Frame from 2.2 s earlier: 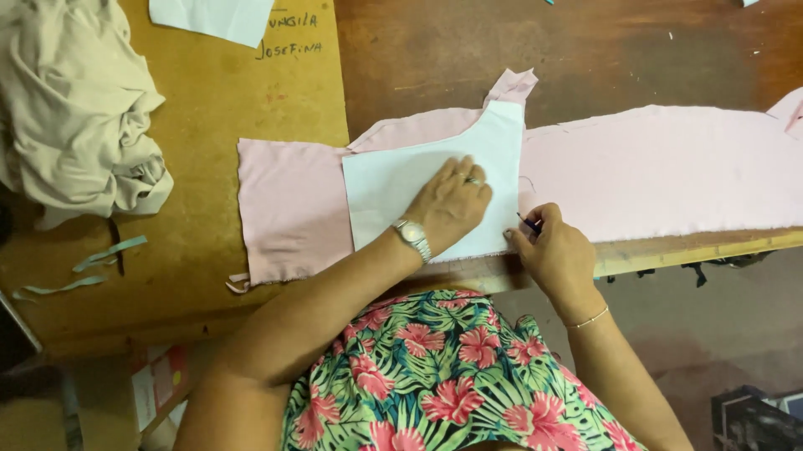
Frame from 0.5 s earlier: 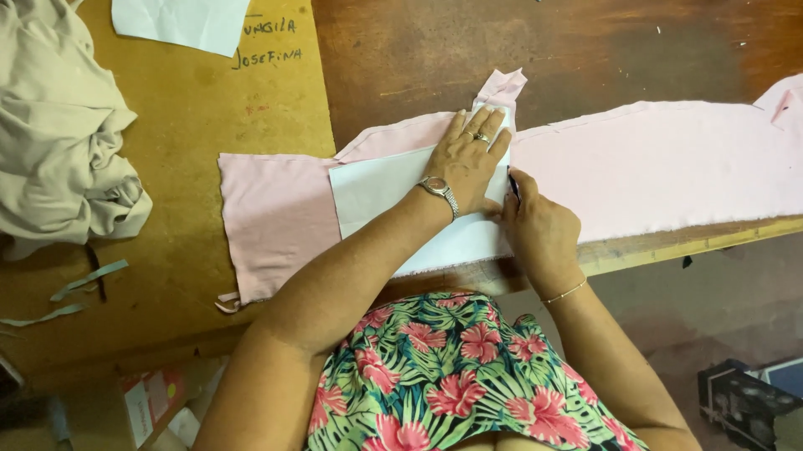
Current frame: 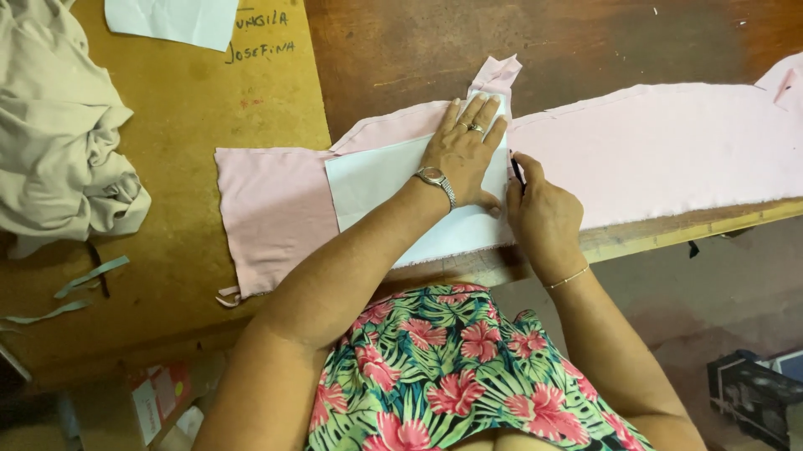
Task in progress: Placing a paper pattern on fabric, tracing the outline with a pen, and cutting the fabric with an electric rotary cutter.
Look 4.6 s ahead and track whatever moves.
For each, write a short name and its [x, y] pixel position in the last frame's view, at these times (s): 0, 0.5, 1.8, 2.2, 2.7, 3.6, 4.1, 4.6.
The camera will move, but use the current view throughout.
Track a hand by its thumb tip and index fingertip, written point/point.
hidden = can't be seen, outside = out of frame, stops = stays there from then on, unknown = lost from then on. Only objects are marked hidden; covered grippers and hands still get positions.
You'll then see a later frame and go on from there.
dark blue pencil: [518, 173] [516, 192] [527, 199] [482, 180] [332, 252] [319, 180] [313, 122] [326, 161]
left hand: [496, 208]/[503, 119] [499, 212]/[506, 121] [473, 202]/[474, 195] [453, 228]/[461, 195] [454, 216]/[450, 197] [452, 230]/[455, 201] [439, 234]/[456, 199] [442, 234]/[453, 199]
right hand: [516, 184]/[523, 161] [513, 202]/[518, 181] [518, 205]/[513, 193] [467, 182]/[461, 178] [328, 266]/[329, 265] [318, 197]/[328, 196] [311, 130]/[315, 136] [325, 176]/[322, 173]

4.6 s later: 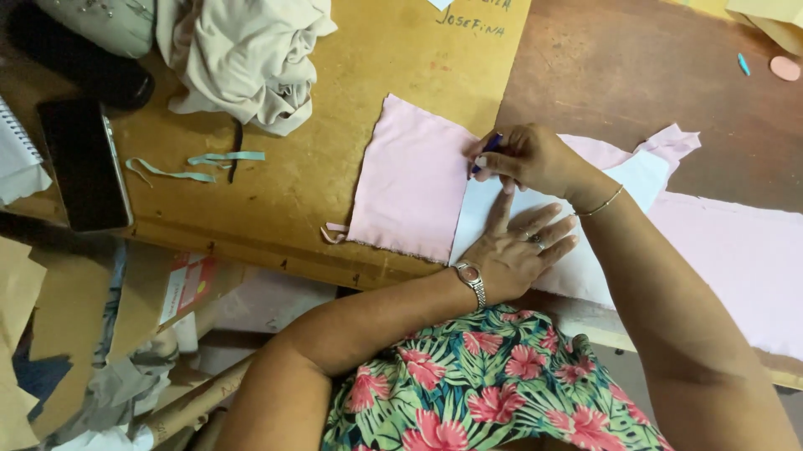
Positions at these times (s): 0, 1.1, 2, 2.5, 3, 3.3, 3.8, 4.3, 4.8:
dark blue pencil: [486, 150] [623, 139] [666, 251] [637, 255] [639, 255] [638, 254] [637, 256] stops
left hand: [548, 264]/[573, 237] [548, 265]/[572, 237] [476, 209]/[475, 188] [476, 221]/[477, 196] [481, 215]/[488, 186] [484, 210]/[491, 182] [484, 212]/[488, 184] stops
right hand: [478, 163]/[473, 159] [604, 137]/[593, 128] [623, 257]/[653, 236] [614, 259]/[623, 240] [622, 254]/[628, 237] [621, 254]/[627, 237] [618, 259]/[626, 237] [617, 260]/[626, 239] [615, 259]/[619, 243]

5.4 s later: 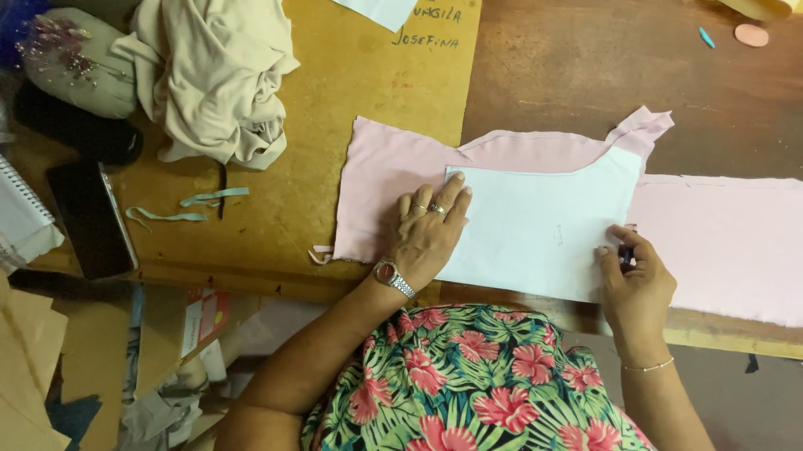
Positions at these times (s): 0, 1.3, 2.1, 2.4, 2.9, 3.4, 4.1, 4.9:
dark blue pencil: [627, 252] [553, 193] [469, 164] [487, 167] [497, 169] [546, 175] [565, 176] [601, 165]
left hand: [464, 216]/[468, 192] [476, 219]/[471, 191] [476, 223]/[469, 196] [474, 222]/[470, 192] [496, 228]/[481, 179] [493, 227]/[481, 177] [553, 229]/[551, 188] [559, 227]/[565, 184]
right hand: [606, 251]/[613, 234] [556, 208]/[561, 180] [479, 171]/[468, 161] [499, 174]/[487, 165] [508, 175]/[498, 167] [558, 183]/[548, 177] [578, 187]/[565, 178] [619, 169]/[603, 165]

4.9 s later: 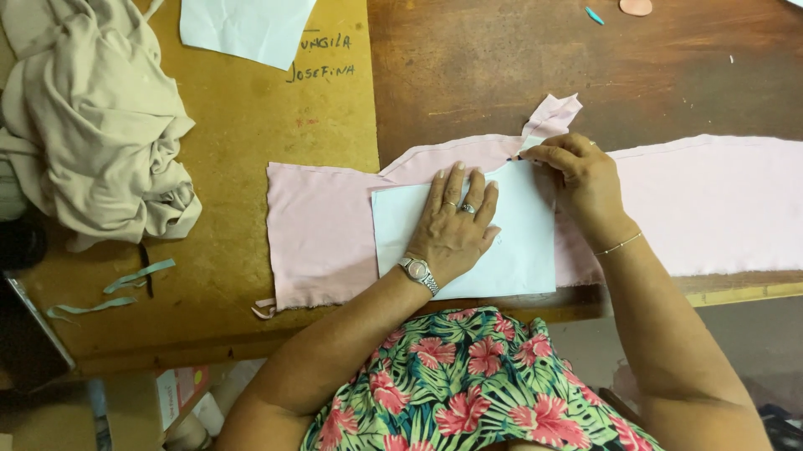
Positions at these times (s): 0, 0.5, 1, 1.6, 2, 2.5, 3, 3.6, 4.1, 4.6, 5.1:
larger white paper pattern: [483, 232] [483, 232] [483, 232] [457, 239] [458, 237] [463, 238] [479, 244] [479, 244] [479, 244] [479, 244] [490, 256]
dark blue pencil: [524, 157] [538, 140] [580, 207] [570, 229] [577, 225] [573, 226] [571, 153] [542, 148] [576, 157] [594, 217] [582, 263]
left hand: [498, 226]/[493, 183] [496, 225]/[494, 184] [493, 224]/[491, 184] [521, 236]/[521, 192] [536, 230]/[540, 189] [534, 227]/[539, 187] [533, 233]/[540, 178] [535, 236]/[540, 180] [532, 235]/[538, 181] [512, 258]/[516, 210] [476, 310]/[483, 264]
right hand: [542, 157]/[526, 157] [557, 140]/[542, 137] [568, 233]/[562, 215] [548, 252]/[556, 220] [556, 244]/[567, 213] [550, 245]/[562, 215] [577, 161]/[575, 151] [560, 155]/[550, 146] [593, 167]/[584, 156] [597, 236]/[590, 220] [541, 298]/[564, 268]

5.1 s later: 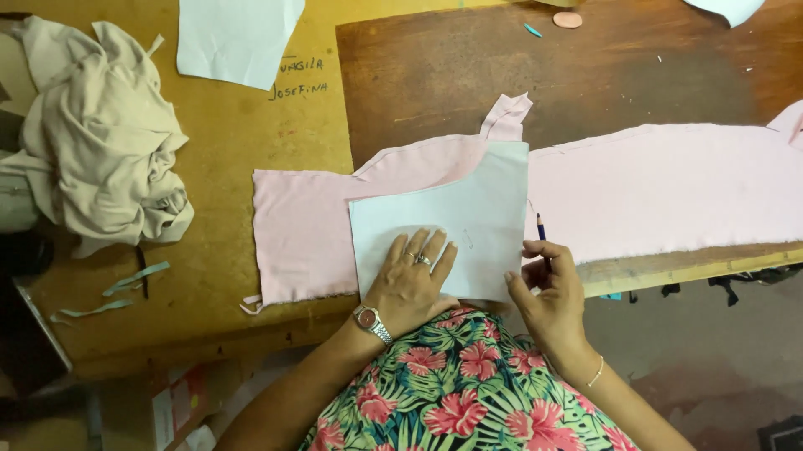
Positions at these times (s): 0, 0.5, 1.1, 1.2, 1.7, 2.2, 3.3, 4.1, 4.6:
larger white paper pattern: [452, 232] [425, 337] [273, 275] [241, 270] [339, 37] [350, 30] stops
smaller white paper pattern: [236, 39] [236, 39] [236, 39] [236, 39] [236, 39] [246, 13] [195, 77] [502, 220] [470, 226]
dark blue pencil: [543, 241] [491, 378] [504, 294] [514, 283] [506, 280] [504, 297] [522, 299] [619, 218] [568, 229]
left hand: [452, 296]/[452, 248] [384, 340]/[310, 265] [208, 316]/[202, 310] [175, 316]/[175, 308] [273, 92]/[278, 83] [226, 41]/[222, 25] [180, 84]/[171, 78] [432, 194]/[438, 173] [396, 193]/[392, 164]
right hand: [511, 277]/[529, 247] [496, 402]/[500, 411] [506, 329]/[505, 313] [513, 311]/[512, 293] [505, 309]/[500, 291] [496, 319]/[494, 306] [508, 317]/[511, 289] [576, 246]/[615, 207] [536, 262]/[559, 222]

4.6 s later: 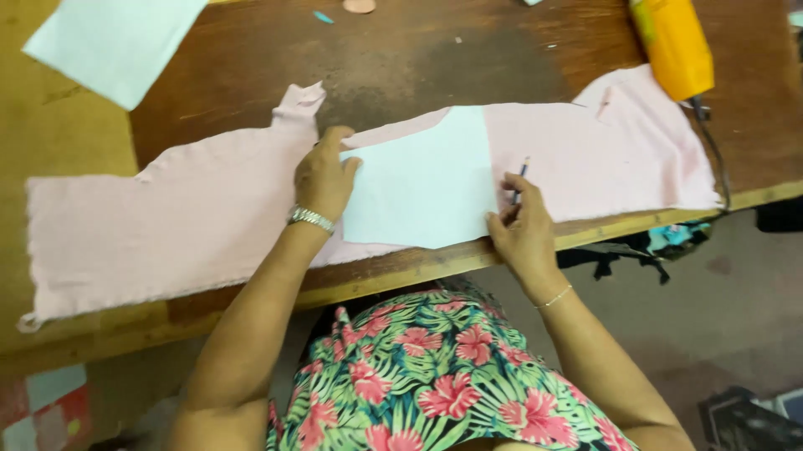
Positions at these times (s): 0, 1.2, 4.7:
smaller white paper pattern: [420, 182] [436, 189] [383, 39]
dark blue pencil: [519, 184] [522, 181] [403, 35]
yellow electric rotary cutter: [674, 45] hidden [566, 230]
left hand: [356, 163]/[350, 134] [375, 179]/[377, 165] [158, 284]/[162, 280]
right hand: [493, 218]/[511, 178] [506, 205]/[524, 175] [606, 205]/[579, 147]

